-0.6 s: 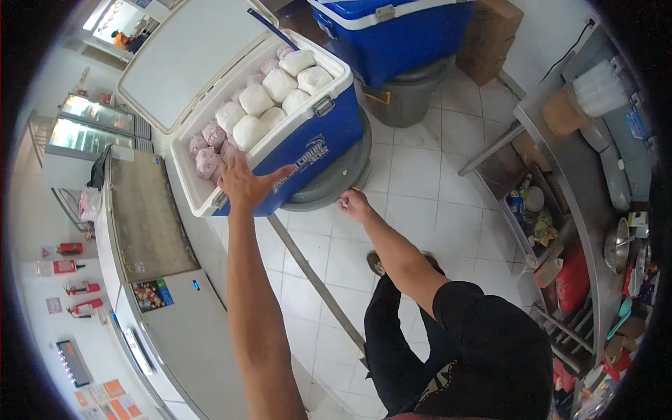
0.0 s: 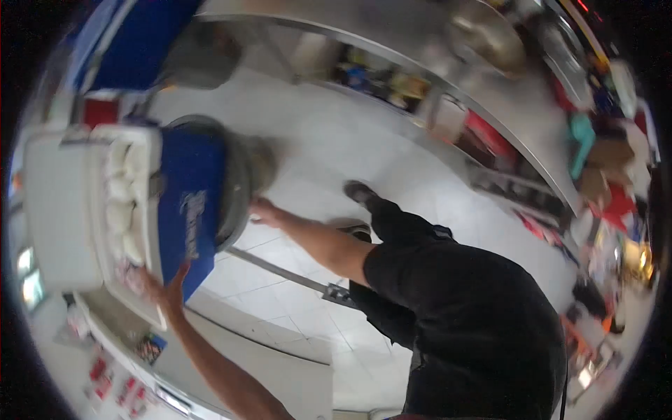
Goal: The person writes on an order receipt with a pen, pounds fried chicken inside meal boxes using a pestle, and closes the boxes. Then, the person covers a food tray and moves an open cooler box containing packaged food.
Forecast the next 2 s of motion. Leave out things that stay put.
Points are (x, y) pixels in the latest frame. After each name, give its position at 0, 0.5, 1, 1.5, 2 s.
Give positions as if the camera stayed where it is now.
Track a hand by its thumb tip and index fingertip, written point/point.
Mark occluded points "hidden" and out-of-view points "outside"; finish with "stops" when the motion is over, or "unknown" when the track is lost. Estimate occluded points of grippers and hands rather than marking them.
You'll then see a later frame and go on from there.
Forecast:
blue cooler box with white lid: (147, 210) (221, 283) (402, 359) (487, 321) (538, 328)
gray lidded plastic bin: (239, 181) (324, 224) (416, 259) (477, 253) (496, 260)
left hand: (184, 264)/(139, 260) (279, 337)/(211, 349) (417, 373)/(387, 404) (489, 344)/(477, 370) (544, 330)/(531, 343)
right hand: (245, 211)/(242, 204) (330, 250)/(323, 244) (420, 283)/(413, 275) (480, 278)/(472, 270) (499, 271)/(497, 270)

